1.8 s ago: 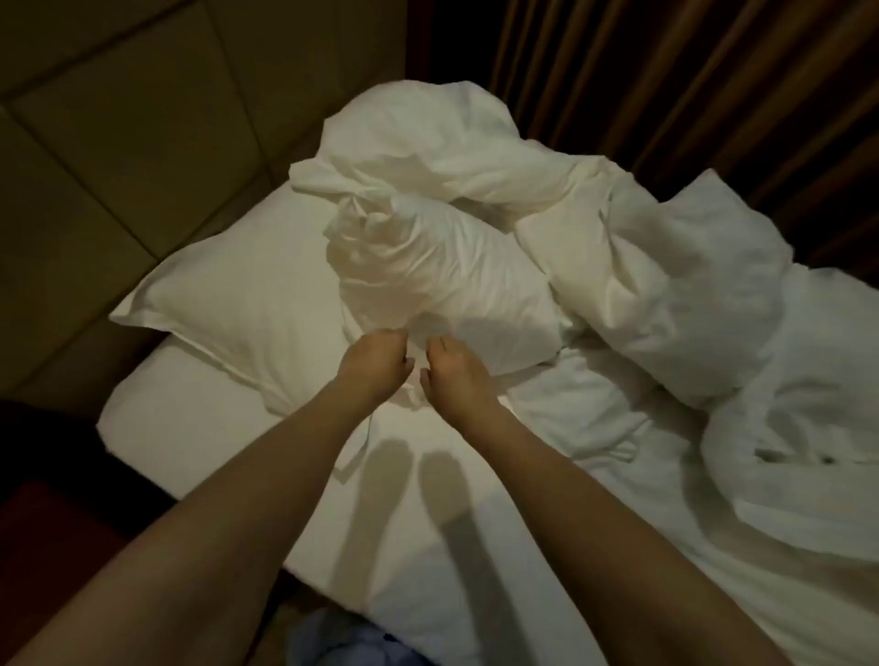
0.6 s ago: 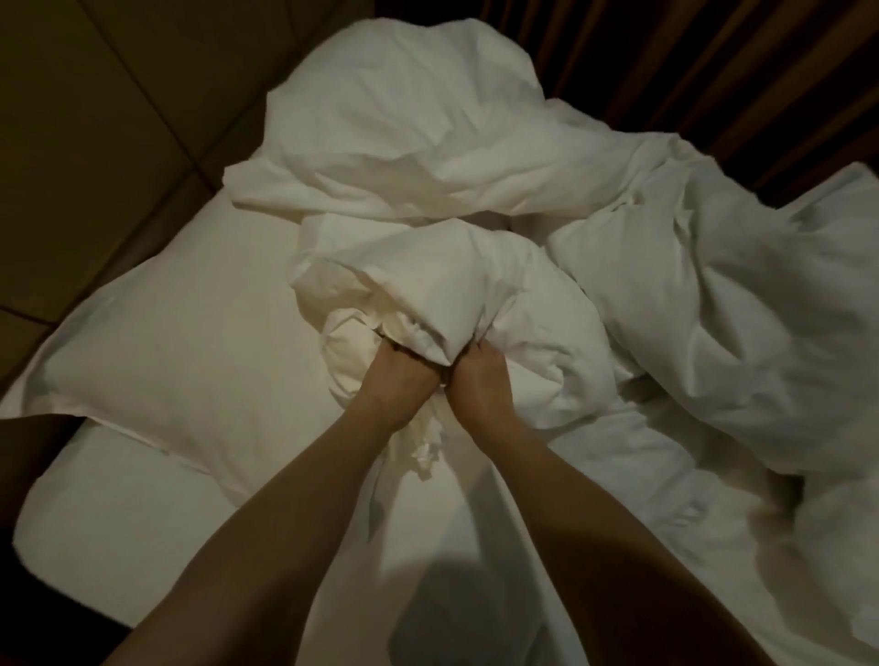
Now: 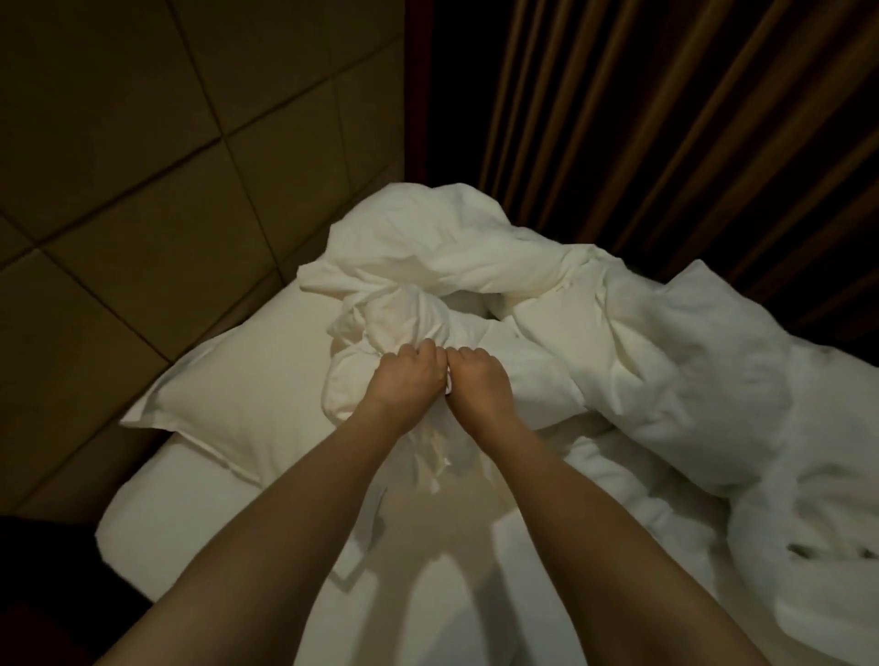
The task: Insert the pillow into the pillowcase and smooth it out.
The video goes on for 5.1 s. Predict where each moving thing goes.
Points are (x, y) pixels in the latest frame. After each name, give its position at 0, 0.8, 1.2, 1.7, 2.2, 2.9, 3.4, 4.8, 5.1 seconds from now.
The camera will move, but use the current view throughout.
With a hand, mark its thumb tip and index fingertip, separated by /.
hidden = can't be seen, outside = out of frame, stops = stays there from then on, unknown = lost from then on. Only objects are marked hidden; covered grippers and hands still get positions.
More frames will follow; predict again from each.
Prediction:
white duvet: (618, 350) (469, 422) (354, 427) (362, 417) (455, 421) (471, 422) (495, 427) (501, 524) (522, 537)
left hand: (400, 411)/(411, 397) (89, 325)/(108, 308) (7, 394)/(41, 377) (53, 400)/(67, 381) (276, 534)/(299, 510) (338, 542)/(341, 531) (304, 567)/(308, 572) outside outside
right hand: (456, 393)/(450, 382) (229, 346)/(220, 309) (104, 431)/(116, 404) (127, 432)/(135, 411) (311, 579)/(315, 553) (356, 596)/(364, 534) (373, 603)/(375, 564) outside outside

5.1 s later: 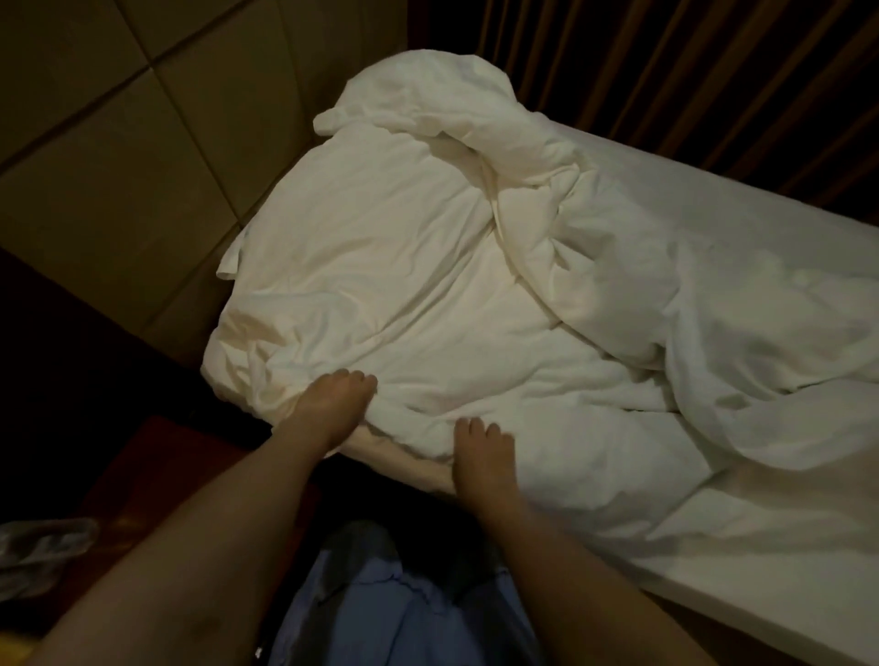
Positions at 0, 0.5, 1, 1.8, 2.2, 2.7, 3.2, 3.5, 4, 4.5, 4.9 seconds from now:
white duvet: (563, 316) (583, 323) (570, 294) (576, 355) (576, 355) (564, 369) (581, 356) (593, 359) (556, 371) (556, 371) (584, 379)
left hand: (362, 390)/(368, 381) (452, 432)/(456, 420) (476, 345)/(480, 327) (582, 561)/(591, 535) (658, 577)/(641, 528) (651, 600)/(645, 572) (696, 573)/(692, 580) (686, 602)/(670, 591) (660, 645)/(667, 620) (763, 602)/(797, 520) (750, 533)/(756, 473)
right hand: (453, 513)/(455, 447) (496, 535)/(504, 478) (561, 365)/(555, 346) (653, 596)/(641, 560) (709, 567)/(684, 533) (685, 592)/(672, 561) (728, 549)/(713, 531) (710, 610)/(694, 588) outside (823, 607)/(848, 536) (781, 508)/(768, 462)

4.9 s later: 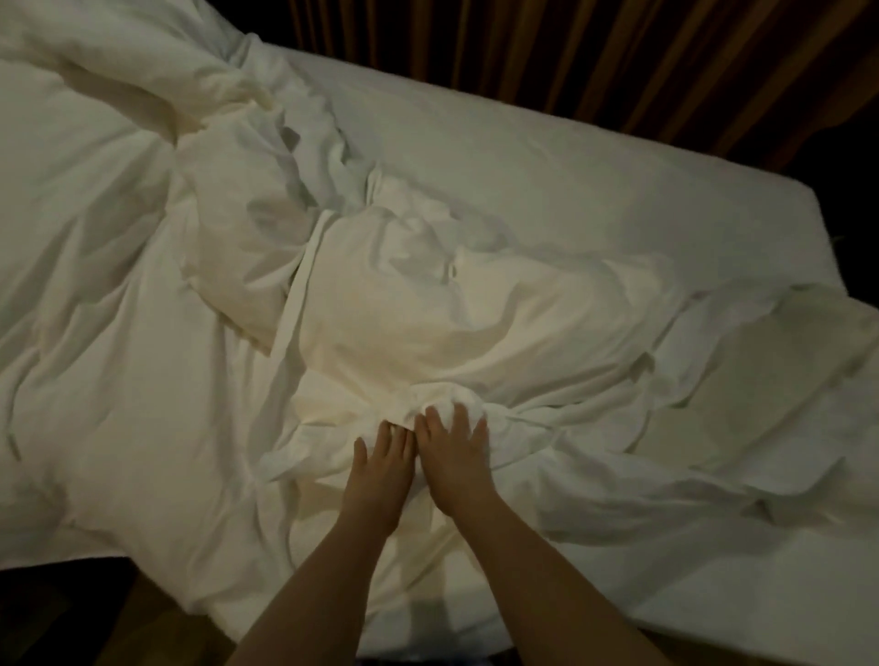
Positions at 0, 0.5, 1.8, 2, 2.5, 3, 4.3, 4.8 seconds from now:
white duvet: (295, 336) (320, 323) (398, 268) (398, 268) (398, 268) (454, 422) (402, 440) (445, 463)
left hand: (396, 486)/(407, 417) (397, 465)/(406, 432) (549, 214)/(553, 168) (536, 312)/(535, 271) (560, 553)/(554, 507) (552, 568)/(540, 560) (605, 652)/(567, 603) outside
right hand: (428, 452)/(421, 403) (429, 439)/(431, 401) (615, 213)/(608, 167) (581, 322)/(574, 286) (602, 570)/(587, 529) (578, 573)/(570, 541) (622, 626)/(619, 594) outside

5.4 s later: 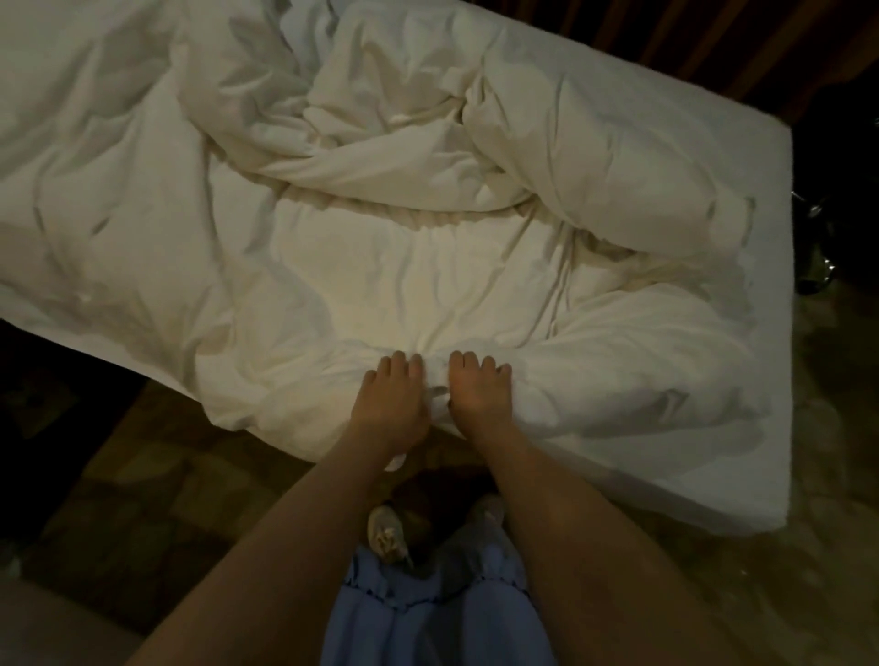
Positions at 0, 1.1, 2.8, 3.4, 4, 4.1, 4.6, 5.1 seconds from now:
white duvet: (336, 206) (363, 230) (448, 244) (533, 293) (524, 288) (528, 283) (563, 277) (610, 299)
left hand: (429, 395)/(414, 350) (433, 514)/(436, 491) (552, 472)/(550, 445) (649, 490)/(626, 460) (656, 459)/(646, 449) (673, 465)/(662, 455) (741, 556)/(717, 540) outside/(848, 450)
right hand: (460, 393)/(461, 371) (503, 520)/(496, 512) (644, 469)/(634, 447) (686, 520)/(660, 455) (679, 460)/(655, 440) (702, 467)/(675, 449) (776, 563)/(742, 537) outside

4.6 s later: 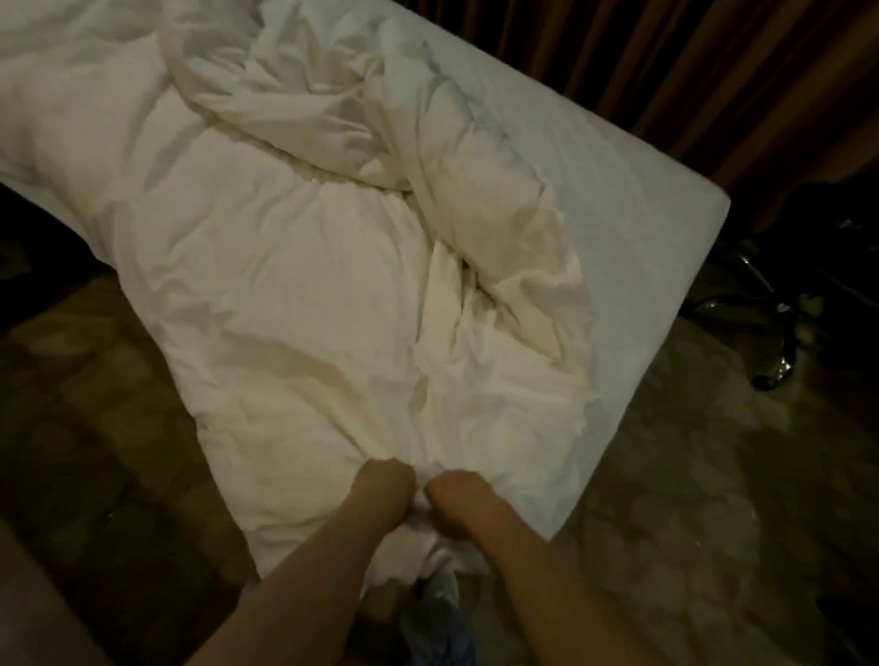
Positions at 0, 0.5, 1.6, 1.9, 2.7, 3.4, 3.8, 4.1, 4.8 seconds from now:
white duvet: (330, 192) (308, 186) (438, 259) (438, 259) (479, 274) (532, 176) (601, 243) (586, 241) (592, 239)
left hand: (404, 491)/(403, 480) (438, 358)/(430, 343) (604, 555)/(584, 523) (613, 506)/(585, 474) (552, 448)/(540, 438) (683, 371)/(656, 364) (708, 470)/(684, 465) (711, 472)/(684, 456) (719, 469)/(687, 461)
right hand: (432, 506)/(429, 486) (490, 331)/(487, 322) (660, 520)/(634, 500) (647, 476)/(612, 453) (603, 404)/(585, 403) (704, 311)/(675, 313) (748, 435)/(721, 430) (761, 416)/(730, 407) (759, 439)/(733, 437)

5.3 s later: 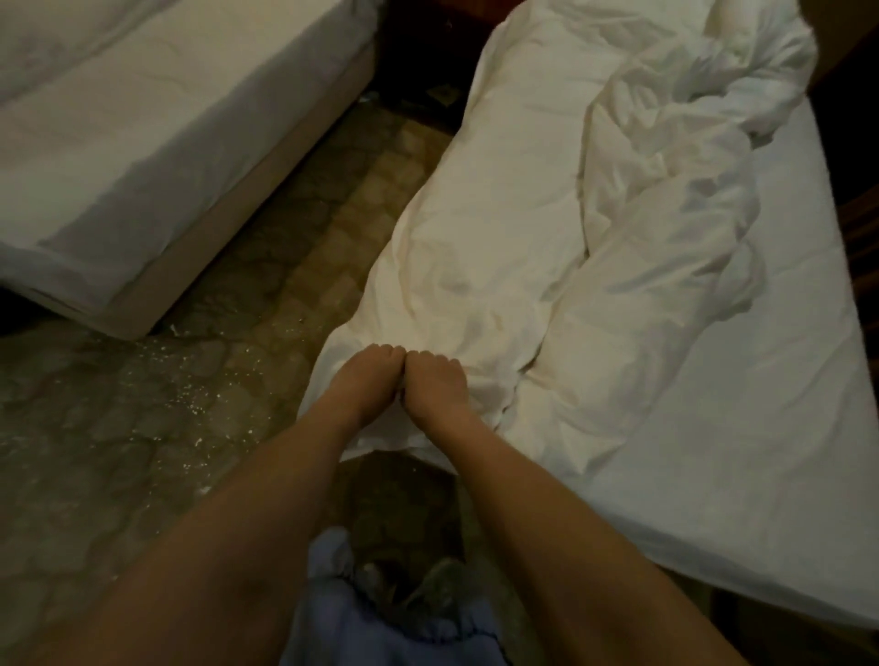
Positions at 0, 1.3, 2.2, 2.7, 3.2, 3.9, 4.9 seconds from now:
white duvet: (577, 192) (517, 132) (518, 125) (508, 136) (504, 136) (568, 202) (568, 202)
left hand: (402, 362)/(405, 348) (334, 258)/(343, 244) (265, 52)/(277, 44) (240, 142)/(262, 136) (244, 143)/(270, 132) (230, 302)/(238, 291) (604, 383)/(593, 360)
right hand: (407, 368)/(407, 359) (326, 291)/(361, 217) (291, 48)/(298, 52) (262, 145)/(275, 136) (274, 141)/(286, 135) (304, 348)/(325, 317) (626, 368)/(615, 349)

